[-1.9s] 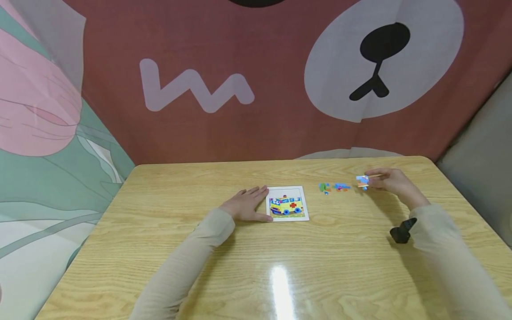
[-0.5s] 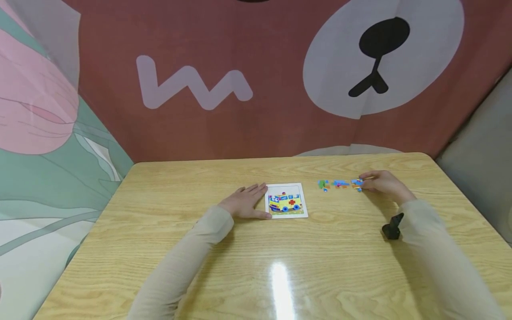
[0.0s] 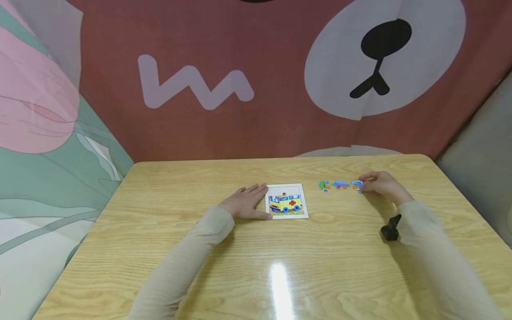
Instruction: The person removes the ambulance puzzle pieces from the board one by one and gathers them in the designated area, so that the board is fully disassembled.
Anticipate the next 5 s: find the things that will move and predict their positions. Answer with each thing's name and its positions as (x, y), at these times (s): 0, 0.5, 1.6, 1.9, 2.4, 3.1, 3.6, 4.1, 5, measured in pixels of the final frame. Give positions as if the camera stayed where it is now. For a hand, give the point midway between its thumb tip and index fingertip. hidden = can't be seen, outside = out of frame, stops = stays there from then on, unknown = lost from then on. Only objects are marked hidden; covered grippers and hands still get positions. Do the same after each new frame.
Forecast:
right hand: (363, 184) (364, 185) (351, 177) (327, 176) (293, 189) (278, 202) stops

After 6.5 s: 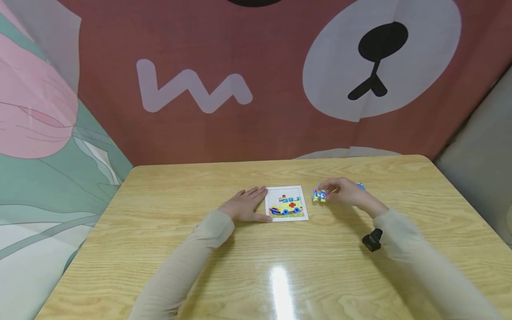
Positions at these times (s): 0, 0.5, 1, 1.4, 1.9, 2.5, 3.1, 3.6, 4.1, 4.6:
ambulance windshield puzzle piece: (319, 196) (325, 197) (327, 198) stops
right hand: (324, 194) (330, 196) (333, 195) (335, 196) (335, 197) (336, 198) (337, 199) (337, 198) (323, 187) (303, 193)

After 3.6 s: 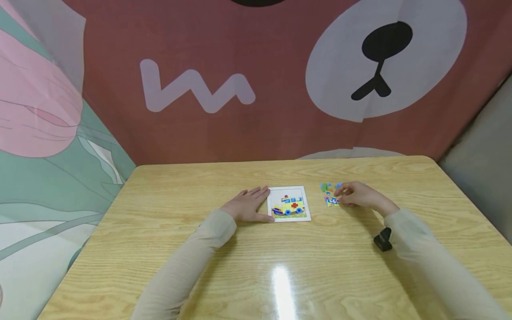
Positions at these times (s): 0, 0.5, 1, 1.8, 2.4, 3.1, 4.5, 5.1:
yellow puzzle piece with siren and window: (286, 201) (286, 201) (286, 201) (286, 201) (287, 201) (286, 200) (322, 192) (342, 190)
right hand: (340, 198) (325, 187) (305, 193) (288, 204) (287, 204) (287, 201) (327, 189) (346, 185)

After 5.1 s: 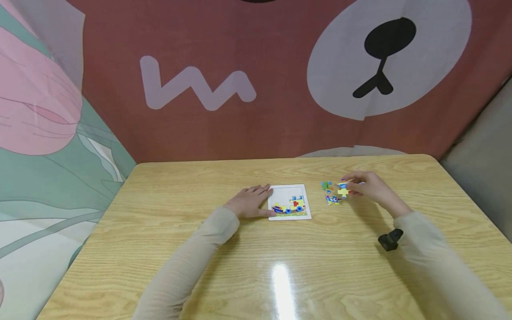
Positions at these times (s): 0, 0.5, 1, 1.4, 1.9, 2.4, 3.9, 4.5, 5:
yellow puzzle piece with siren and window: (343, 188) (349, 196) (350, 197) (349, 198) (349, 198) (349, 198) hidden (350, 199) (350, 199)
right hand: (347, 183) (354, 191) (355, 192) (353, 193) (352, 196) (352, 196) (315, 196) (301, 202) (299, 202)

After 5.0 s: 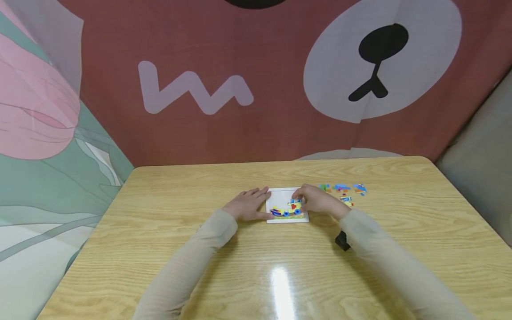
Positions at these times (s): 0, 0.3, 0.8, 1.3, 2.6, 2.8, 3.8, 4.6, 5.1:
red cross puzzle piece: (295, 204) (295, 203) (295, 202) (295, 202) (330, 187) (338, 185) (359, 189) (366, 197) (366, 200)
right hand: (297, 205) (298, 205) (298, 206) (298, 202) (337, 184) (344, 182) (365, 184) (373, 194) (375, 198)

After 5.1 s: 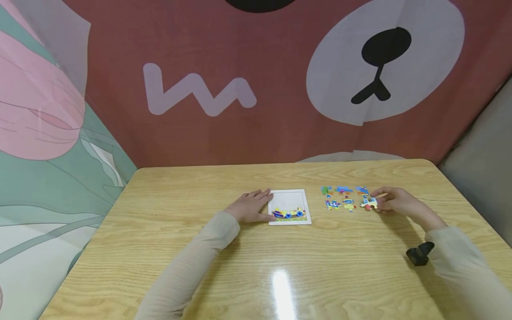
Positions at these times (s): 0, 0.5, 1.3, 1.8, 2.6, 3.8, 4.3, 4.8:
right hand: (378, 201) (376, 205) (373, 205) (374, 205) (361, 190) (304, 194) (289, 205) (283, 211)

